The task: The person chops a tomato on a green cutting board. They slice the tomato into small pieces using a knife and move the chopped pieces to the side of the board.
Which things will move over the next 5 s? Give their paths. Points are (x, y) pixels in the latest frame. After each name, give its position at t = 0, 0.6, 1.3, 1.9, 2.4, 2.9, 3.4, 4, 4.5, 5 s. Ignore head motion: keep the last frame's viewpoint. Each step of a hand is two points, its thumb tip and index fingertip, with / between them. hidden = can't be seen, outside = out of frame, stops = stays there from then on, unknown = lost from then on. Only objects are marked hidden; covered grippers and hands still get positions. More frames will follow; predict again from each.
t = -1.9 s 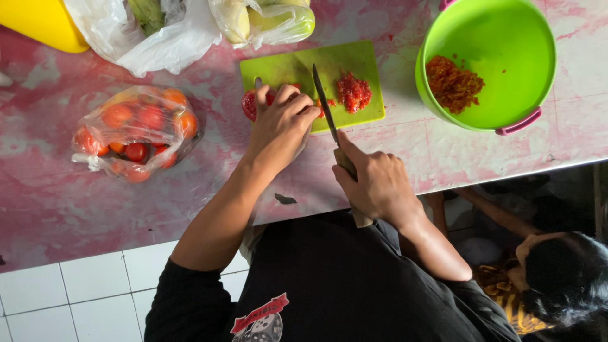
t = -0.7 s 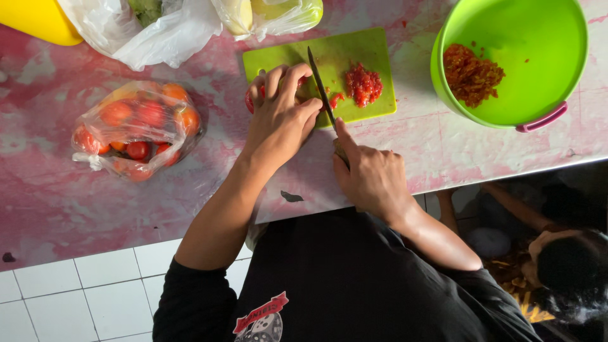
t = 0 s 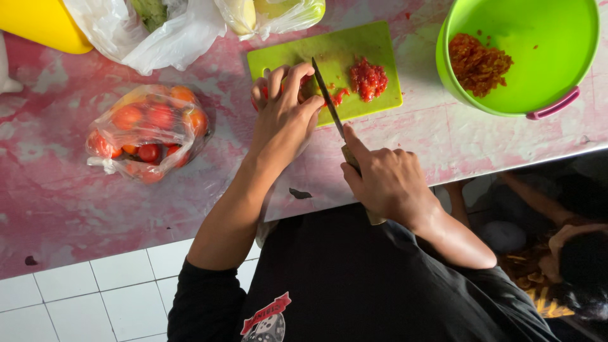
knife with wooden handle: (344, 138) (338, 132) (341, 139) (358, 133) (357, 138) (328, 141) (372, 137) (364, 135) (361, 129) (359, 126)
tomato slice: (306, 89) (303, 89) (303, 87) (308, 90) (314, 97) (307, 112) (333, 115) (336, 107) (331, 101) (342, 99)
left hand: (316, 113)/(319, 107) (317, 113)/(317, 109) (318, 115)/(315, 110) (316, 107)/(315, 87) (306, 96)/(309, 87) (292, 112)/(285, 104) (319, 117)/(316, 113) (324, 118)/(334, 107) (331, 108)/(341, 100) (323, 113)/(337, 102)
right hand: (345, 166)/(349, 124) (339, 162)/(343, 121) (343, 166)/(349, 124) (357, 161)/(366, 122) (357, 166)/(364, 128) (332, 166)/(334, 129) (370, 163)/(376, 127) (362, 165)/(370, 126) (360, 160)/(364, 122) (358, 156)/(360, 117)

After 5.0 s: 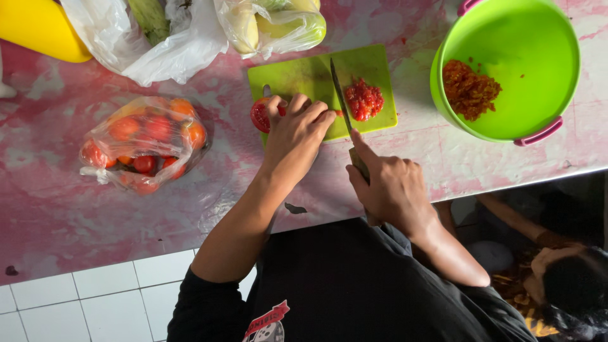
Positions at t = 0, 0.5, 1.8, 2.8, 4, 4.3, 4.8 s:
knife with wooden handle: (352, 140) (347, 144) (349, 141) (346, 144) (342, 142) stops
tomato slice: (336, 113) (334, 112) (330, 113) (328, 114) (322, 115) stops
left hand: (317, 126)/(331, 116) (315, 127)/(327, 115) (315, 125)/(319, 113) (304, 134)/(321, 119) stops
right hand: (351, 170)/(354, 131) (341, 176)/(348, 133) (345, 169)/(350, 127) (342, 175)/(347, 131) (340, 173)/(345, 129) (336, 166)/(341, 124) (339, 170)/(344, 127)

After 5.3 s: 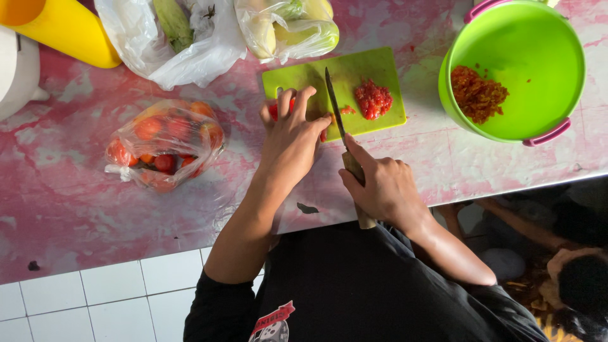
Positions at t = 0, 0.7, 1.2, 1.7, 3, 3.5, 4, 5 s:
knife with wooden handle: (345, 144) (347, 139) (343, 142) (338, 138) (337, 136) (337, 135) (375, 128) (411, 166)
left hand: (312, 138)/(327, 123) (315, 134)/(324, 127) (312, 135)/(325, 129) (316, 136)/(324, 128) (316, 131)/(322, 129) (317, 131)/(320, 127) (349, 142)/(372, 119) (345, 124)/(347, 84)
right hand: (343, 174)/(349, 132) (345, 165)/(349, 127) (343, 171)/(346, 131) (337, 168)/(341, 129) (336, 162)/(339, 124) (340, 163)/(340, 126) (374, 158)/(390, 126) (415, 191)/(429, 164)

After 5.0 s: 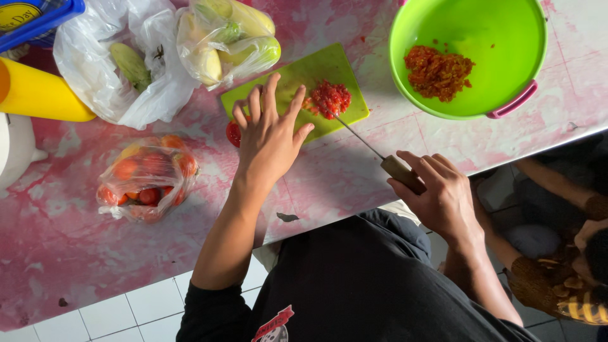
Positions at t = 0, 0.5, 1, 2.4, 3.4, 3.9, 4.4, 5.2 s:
knife with wooden handle: (382, 158) (336, 149) (345, 144) (351, 158) (345, 164) (339, 162) (335, 142) (336, 141)
thin red tomato strip: hidden (293, 132) (287, 128) (288, 129) (284, 127) (281, 124) (288, 121) (288, 121)
left hand: (310, 128)/(301, 90) (296, 139)/(285, 131) (289, 145)/(282, 129) (275, 133)/(275, 127) (271, 117)/(271, 123) (268, 115)/(269, 119) (266, 115)/(271, 109) (268, 119)/(264, 104)
right hand: (391, 182)/(398, 152) (347, 172)/(348, 146) (355, 169)/(356, 140) (370, 179)/(360, 154) (361, 186)/(354, 157) (351, 186)/(344, 154) (354, 164)/(352, 145) (346, 159)/(353, 150)

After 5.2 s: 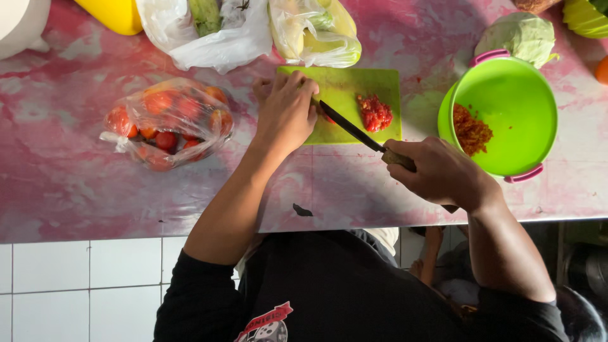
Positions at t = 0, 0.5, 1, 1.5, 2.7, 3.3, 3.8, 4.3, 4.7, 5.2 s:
knife with wooden handle: (381, 149) (369, 156) (369, 154) (367, 154) (367, 150) (367, 149) (357, 155) (348, 149) (347, 155) (366, 153)
thin red tomato strip: (328, 117) (321, 110) (328, 114) (333, 105) (337, 109) (331, 109) (327, 112) (325, 118) (326, 104) (323, 85)
left hand: (308, 108)/(313, 92) (309, 106)/(313, 94) (320, 111)/(321, 108) (329, 107)/(327, 99) (337, 113)/(334, 113) (335, 111)/(330, 112) (326, 110)/(325, 108) (323, 120)/(327, 117) (324, 107)/(327, 102) (326, 89)/(321, 85)
right hand: (387, 168)/(391, 163) (376, 181)/(374, 153) (372, 181)/(377, 153) (368, 179)/(373, 154) (366, 173)/(371, 151) (365, 173)/(371, 149) (358, 180)/(363, 149) (347, 175)/(349, 140) (348, 182)/(352, 145) (362, 175)/(370, 142)

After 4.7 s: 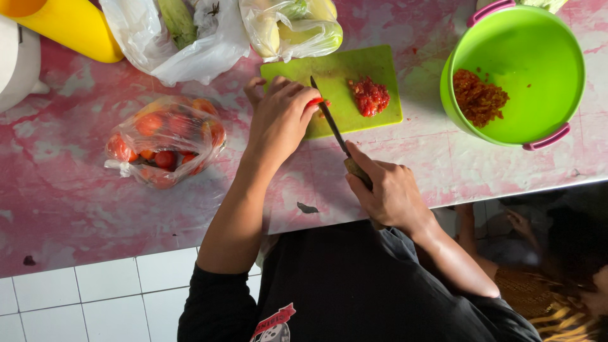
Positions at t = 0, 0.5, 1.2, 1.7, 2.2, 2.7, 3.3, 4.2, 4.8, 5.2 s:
knife with wooden handle: (346, 151) (367, 146) (367, 145) (350, 138) (347, 134) (348, 138) (347, 146) (342, 133) (340, 138) (342, 141)
thin red tomato strip: (317, 102) (310, 84) (340, 113) hidden hidden hidden (334, 117) stops
left hand: (317, 104)/(318, 100) (313, 88)/(307, 85) (334, 121)/(337, 118) (321, 120)/(333, 117) (323, 118)/(335, 114) (323, 119)/(336, 113) (319, 118)/(334, 112) (323, 117)/(332, 116) (321, 118)/(327, 116) (320, 121)/(325, 114)
right hand: (351, 179)/(350, 141) (365, 170)/(370, 134) (364, 172)/(371, 135) (351, 166)/(351, 130) (345, 164)/(347, 125) (346, 167)/(348, 126) (347, 176)/(348, 133) (342, 163)/(342, 122) (341, 170)/(339, 128) (342, 170)/(341, 129)

